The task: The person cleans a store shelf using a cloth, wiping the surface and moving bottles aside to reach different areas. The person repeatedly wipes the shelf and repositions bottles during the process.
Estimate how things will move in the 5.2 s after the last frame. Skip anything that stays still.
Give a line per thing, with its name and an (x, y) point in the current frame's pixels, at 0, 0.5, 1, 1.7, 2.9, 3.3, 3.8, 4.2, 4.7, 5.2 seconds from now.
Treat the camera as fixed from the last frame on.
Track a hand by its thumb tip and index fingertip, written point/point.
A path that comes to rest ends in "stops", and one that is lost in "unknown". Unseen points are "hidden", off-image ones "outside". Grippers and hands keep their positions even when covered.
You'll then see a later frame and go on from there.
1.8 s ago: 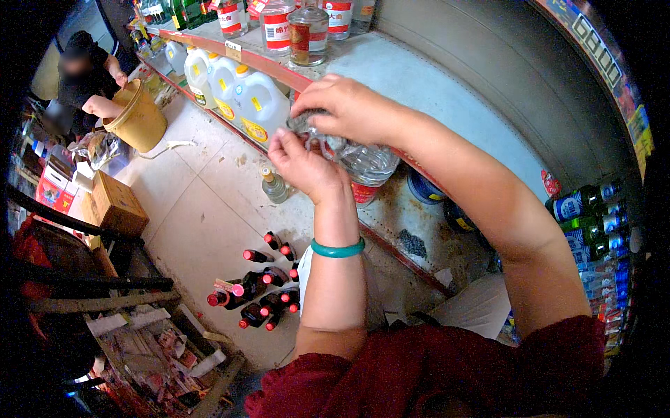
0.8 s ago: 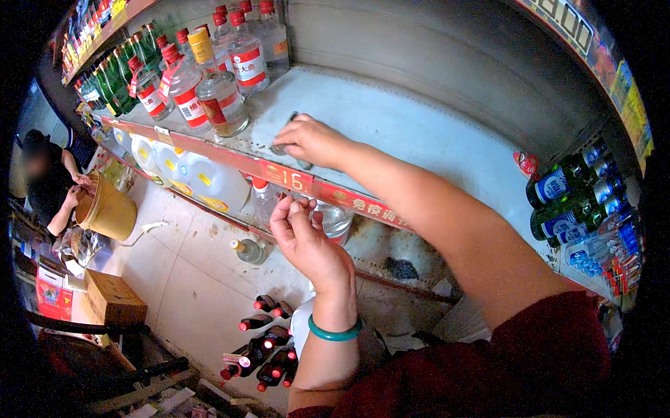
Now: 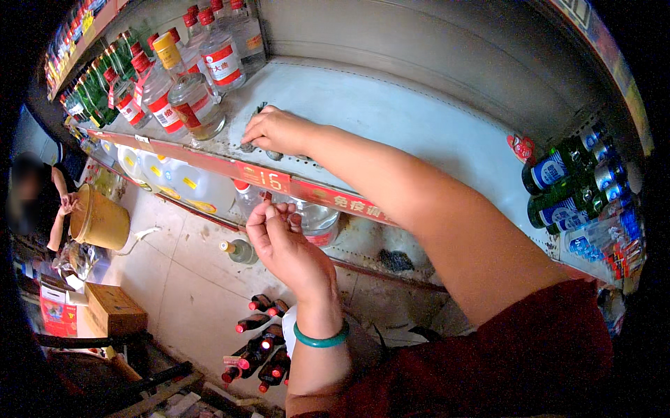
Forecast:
gray striped cloth: (262, 134) (384, 147) (315, 155) (405, 133) (248, 147) (241, 156) (252, 138) (218, 175) (406, 246) (438, 289)
left hand: (268, 210)/(268, 204) (265, 204)/(268, 199) (272, 203)/(274, 198) (270, 202)/(270, 196) (276, 201)/(276, 199) (282, 197)/(282, 194) (286, 197)/(290, 194) (297, 188)/(298, 183) (274, 186)/(275, 182) (377, 224)/(372, 219)
right hand: (258, 147)/(244, 144) (361, 136)/(347, 129) (327, 180)/(311, 176) (405, 113)/(401, 97) (266, 156)/(239, 144) (243, 162)/(223, 155) (235, 135)/(220, 124) (203, 160)/(181, 143) (422, 232)/(408, 201) (440, 282)/(436, 255)

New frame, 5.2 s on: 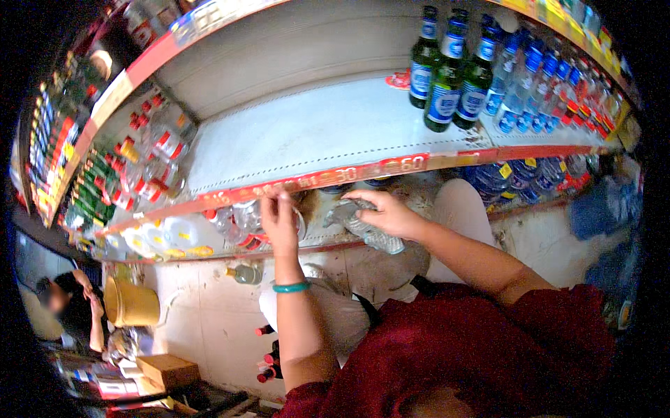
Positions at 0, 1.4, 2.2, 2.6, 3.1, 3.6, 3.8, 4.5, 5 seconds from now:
gray striped cloth: (361, 223) (366, 231) (357, 213) (258, 226) (185, 239) (174, 232) (175, 231) (175, 228) (173, 225)
glass liquor bottle with yellow cap: (164, 176) (164, 176) (164, 176) (164, 176) (164, 176) (165, 168) (188, 137) (213, 105) (181, 121)
left hand: (285, 195)/(284, 193) (344, 217)/(348, 211) (346, 216)/(337, 206) (242, 219)/(239, 209) (175, 238)/(175, 240) (164, 232)/(164, 232) (165, 231)/(165, 230) (166, 229)/(165, 228) (165, 225)/(165, 226)
right hand: (358, 216)/(345, 197) (386, 227)/(383, 204) (363, 220)/(361, 198) (281, 226)/(263, 200) (156, 166)/(162, 151) (143, 156)/(153, 147) (167, 122)/(177, 116) (209, 83)/(218, 76) (161, 122)/(162, 107)

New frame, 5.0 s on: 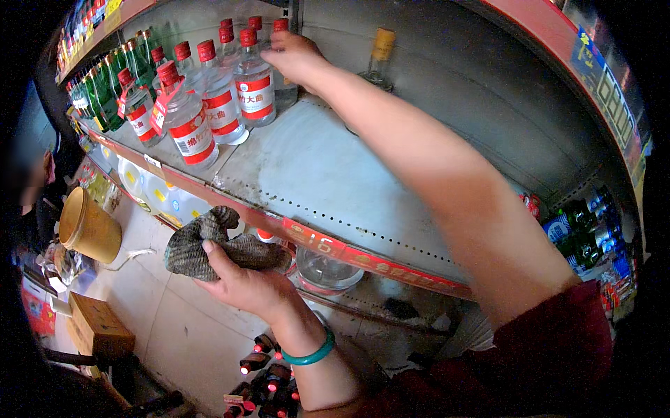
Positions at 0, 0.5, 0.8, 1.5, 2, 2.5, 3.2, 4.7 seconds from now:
gray striped cloth: (215, 246) (204, 257) (209, 254) (210, 258) (210, 255) (209, 250) (211, 236) (215, 259)
clear liquor bottle with red cap: (254, 87) (250, 91) (279, 94) (381, 121) (396, 117) (403, 118) stops
clear liquor bottle with red cap: (285, 82) (285, 82) (285, 82) (285, 82) (285, 82) (285, 82) (292, 66) (380, 138)
left hand: (202, 244)/(196, 235) (191, 256)/(186, 245) (197, 251)/(192, 242) (197, 253)/(192, 246) (201, 254)/(195, 246) (203, 246)/(193, 240) (208, 231)/(198, 229) (210, 251)/(195, 246)
right hand: (261, 56)/(271, 38) (236, 57)/(250, 45) (267, 45)/(280, 41) (382, 75)/(385, 68) (404, 76)/(406, 67) (403, 56)/(403, 38) (287, 40)/(284, 28) (384, 89)/(387, 72)

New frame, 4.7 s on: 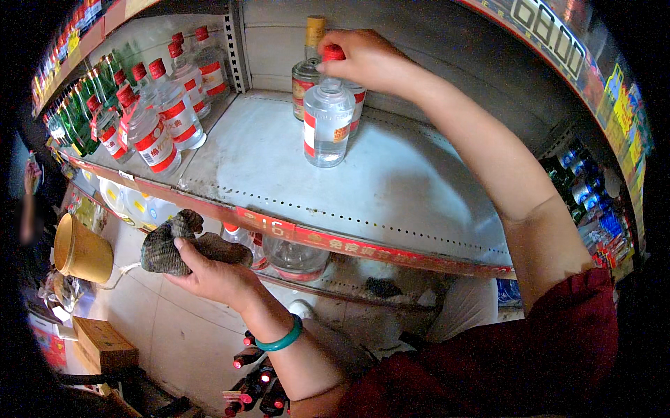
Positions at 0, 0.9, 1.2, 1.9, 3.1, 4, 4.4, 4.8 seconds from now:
gray striped cloth: (183, 246) (230, 81) (278, 102) (249, 94) (226, 119) (201, 164) (205, 157) (193, 172)
left hand: (177, 238)/(167, 237) (245, 83)/(225, 73) (282, 117)/(284, 100) (246, 98)/(247, 96) (229, 128)/(223, 131) (194, 160)/(191, 163) (196, 154)/(192, 157) (183, 160)/(177, 165)
right hand: (321, 72)/(325, 55) (393, 168)/(394, 158) (397, 173)/(397, 162) (400, 176)/(399, 163) (396, 170)/(396, 159) (392, 167)/(393, 157) (401, 162)/(402, 153) (392, 166)/(393, 156)

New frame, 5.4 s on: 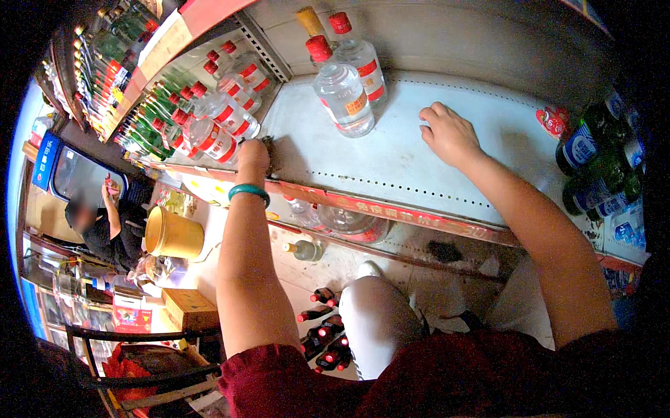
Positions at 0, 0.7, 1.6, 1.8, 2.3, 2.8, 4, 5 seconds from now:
gray striped cloth: (265, 154) (260, 144) (282, 101) (288, 87) (309, 73) (297, 75) (298, 128) (278, 161)
left hand: (259, 146)/(258, 150) (257, 145)/(257, 151) (287, 110)/(286, 108) (294, 93)/(293, 89) (319, 78)/(322, 76) (296, 84)/(296, 84) (291, 145)/(302, 131) (271, 165)/(276, 157)

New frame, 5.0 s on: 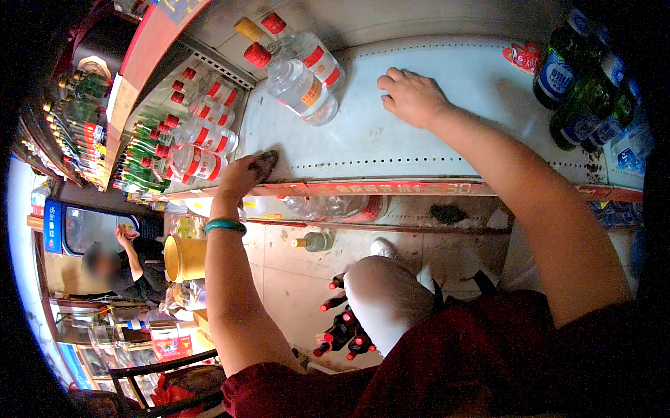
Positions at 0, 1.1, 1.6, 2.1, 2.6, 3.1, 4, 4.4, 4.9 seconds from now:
gray striped cloth: (264, 164) (266, 162) (232, 174) (195, 220) (233, 185) (243, 181) (260, 176) (244, 178) (215, 168)
left hand: (258, 169)/(261, 161) (246, 176)/(263, 169) (215, 183)/(218, 180) (176, 221)/(176, 212) (218, 177)/(217, 169) (235, 176)/(230, 172) (246, 170)/(247, 167) (233, 168)/(231, 170) (209, 147)/(203, 142)

